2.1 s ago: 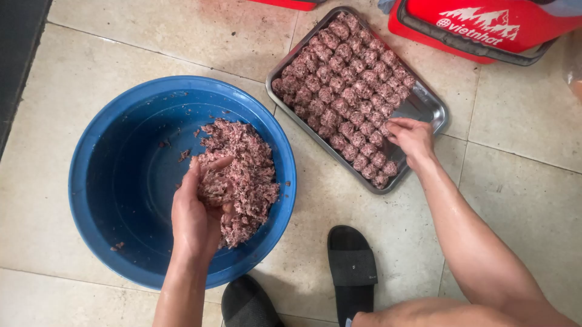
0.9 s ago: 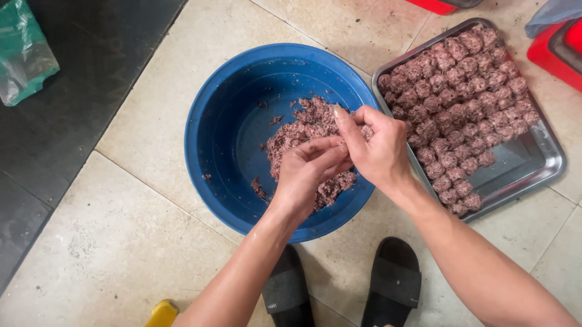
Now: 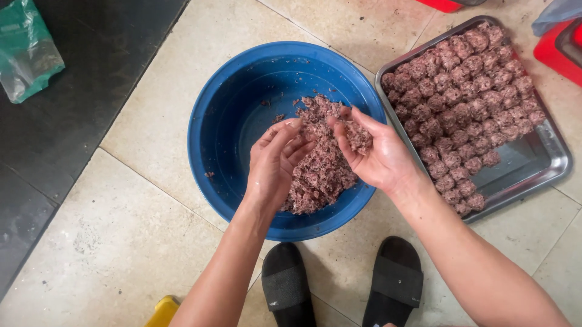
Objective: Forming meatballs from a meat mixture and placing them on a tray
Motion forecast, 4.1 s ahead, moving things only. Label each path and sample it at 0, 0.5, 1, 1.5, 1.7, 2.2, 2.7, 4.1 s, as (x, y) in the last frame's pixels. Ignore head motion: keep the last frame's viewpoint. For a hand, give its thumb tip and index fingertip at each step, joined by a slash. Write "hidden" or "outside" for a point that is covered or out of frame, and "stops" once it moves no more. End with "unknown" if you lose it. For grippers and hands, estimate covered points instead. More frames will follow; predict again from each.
raw meatball: (357, 136) (348, 130) (371, 128) (491, 145) (555, 143) (519, 152) hidden (505, 154)
left hand: (299, 123)/(299, 122) (289, 122)/(290, 121) (295, 123)/(296, 122) (298, 126)/(301, 124) (297, 128)/(299, 124) (291, 130)/(295, 125) (254, 114)/(253, 121) (226, 136)/(257, 135)
right hand: (355, 111)/(345, 116) (354, 113)/(339, 112) (394, 97)/(359, 109) (492, 107)/(479, 140) (557, 131)/(542, 127) (519, 151)/(522, 142) (460, 104)/(463, 93) (287, 185)/(294, 192)

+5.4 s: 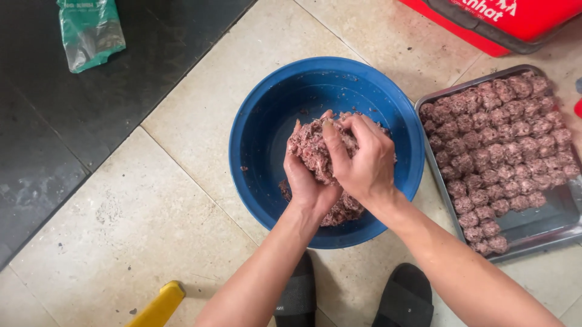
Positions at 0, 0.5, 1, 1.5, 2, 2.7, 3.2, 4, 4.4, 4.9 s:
lump of minced meat mixture: (318, 147) (320, 152) (302, 155) (305, 157) (306, 158) (306, 158) (318, 154) (341, 159) (353, 165) (354, 182)
raw meatball: hidden (357, 140) (377, 149) (364, 146) (391, 165) (381, 150) (446, 164) (514, 226) stops
left hand: (298, 124)/(330, 111) (300, 120)/(331, 120) (283, 130)/(312, 123) (286, 131)/(313, 128) (289, 131)/(317, 127) (291, 131)/(318, 127) (306, 124)/(331, 125) (335, 130)/(358, 129) (330, 118)/(372, 132) (346, 144)/(362, 157)
right hand: (322, 128)/(336, 132) (331, 124)/(334, 123) (376, 126)/(373, 134) (374, 135)/(359, 126) (390, 121)/(394, 157) (389, 135)/(370, 130) (456, 150)/(438, 139) (515, 228)/(521, 220) (495, 161)/(495, 153) (344, 155)/(361, 152)

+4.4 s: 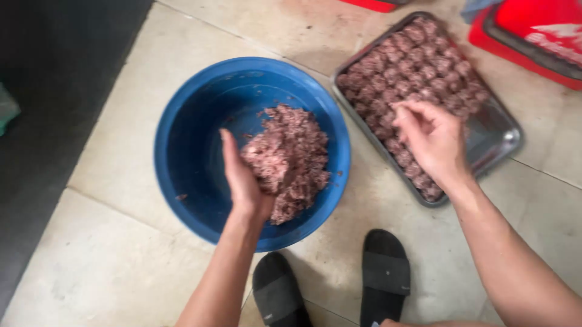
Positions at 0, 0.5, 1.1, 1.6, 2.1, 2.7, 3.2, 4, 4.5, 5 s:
lump of minced meat mixture: (267, 160) (276, 175) (276, 160) (259, 163) (251, 163) (251, 161) (254, 161) (270, 161) (280, 167) (276, 171)
raw meatball: hidden hidden (305, 123) (310, 133) (312, 138) (319, 142) (375, 130) (454, 172) stops
left hand: (224, 124)/(278, 122) (260, 141)/(283, 147) (253, 133)/(271, 136) (234, 136)/(260, 139) (227, 134)/(252, 137) (229, 131)/(254, 134) (237, 131)/(257, 133) (249, 126)/(276, 129) (263, 135)/(267, 111) (254, 144)/(276, 139)
right hand: (398, 112)/(397, 105) (247, 155)/(269, 145) (310, 79)/(286, 113) (301, 88)/(308, 119) (311, 110)/(300, 127) (313, 113)/(304, 132) (377, 112)/(362, 116) (470, 164)/(471, 154) (276, 149)/(278, 127) (252, 137)/(276, 146)

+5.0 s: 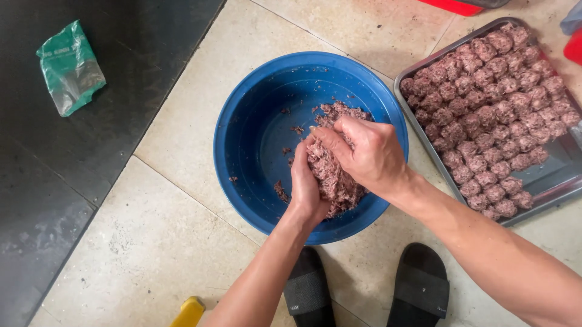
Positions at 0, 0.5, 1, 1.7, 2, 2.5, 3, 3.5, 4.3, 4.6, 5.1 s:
lump of minced meat mixture: (331, 168) (322, 156) (303, 154) (278, 147) (251, 150) (232, 164) (228, 165) (227, 168) (229, 168) (236, 163) (260, 160)
raw meatball: hidden (367, 130) (363, 145) (364, 137) (349, 147) (301, 134) (279, 148) (287, 110) (272, 149) (313, 134) (326, 138)
left hand: (312, 138)/(332, 136) (300, 127)/(320, 132) (283, 121)/(304, 124) (253, 129)/(287, 116) (226, 134)/(260, 118) (205, 149)/(237, 131) (199, 150)/(232, 133) (197, 152)/(230, 136) (200, 153)/(231, 135) (211, 147)/(243, 129) (236, 141)/(269, 126)
right hand: (318, 131)/(338, 143) (358, 102)/(344, 113) (350, 124)/(345, 126) (368, 116)/(352, 126) (330, 110)/(342, 141) (294, 146)/(294, 131) (276, 159)/(270, 147) (281, 114)/(280, 108) (269, 160)/(268, 148) (313, 120)/(296, 129) (333, 121)/(317, 124)

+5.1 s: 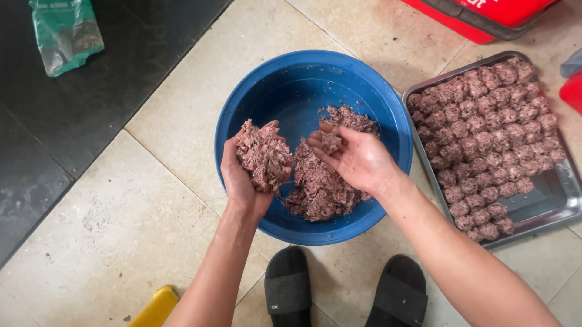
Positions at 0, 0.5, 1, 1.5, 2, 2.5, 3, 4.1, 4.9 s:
lump of minced meat mixture: (263, 155) (290, 151) (319, 153) (327, 156) (344, 166) (329, 167) (326, 159) (314, 153) (311, 159)
raw meatball: (330, 143) (383, 146) (547, 196) (518, 209) stops
raw meatball: hidden hidden hidden hidden hidden hidden (375, 126) (360, 132) (359, 140)
left hand: (242, 133)/(276, 122) (274, 126)/(305, 119) (308, 124)/(338, 123) (316, 130)/(347, 128) (346, 140)/(338, 113) (309, 115)/(345, 134) (314, 110)/(352, 123) (339, 148)/(337, 137) (333, 132)/(330, 134)
right hand: (339, 127)/(323, 127) (385, 105)/(381, 136) (572, 162)/(546, 180) (524, 210)/(528, 202) (416, 154)/(410, 138) (319, 139)/(347, 148) (388, 88)/(351, 108) (346, 143)/(344, 131) (376, 118)/(354, 118)

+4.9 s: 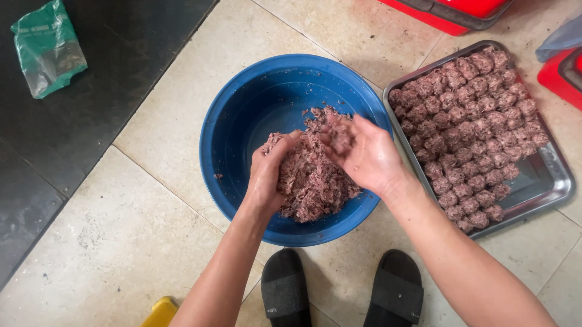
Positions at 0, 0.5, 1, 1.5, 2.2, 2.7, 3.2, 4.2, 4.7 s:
lump of minced meat mixture: (289, 160) (289, 163) (298, 163) (296, 165) (291, 168) (301, 160) (307, 163) (327, 137) (308, 145)
raw meatball: (339, 138) (355, 148) (341, 152) (332, 160) (361, 159) (498, 183) (545, 217) (512, 207) (512, 207)
left hand: (308, 132)/(307, 134) (309, 134)/(307, 137) (331, 153)/(319, 141) (326, 161)/(318, 168) (287, 134)/(299, 133) (292, 128)/(315, 137) (298, 127)/(324, 140) (298, 121)/(328, 114) (284, 118)/(313, 121)
right hand: (354, 115)/(333, 117) (352, 106)/(362, 142) (339, 110)/(308, 136) (329, 120)/(327, 174) (351, 120)/(365, 154) (502, 145)/(501, 173) (553, 191)/(539, 204) (351, 139)/(345, 113) (340, 102)/(311, 86)

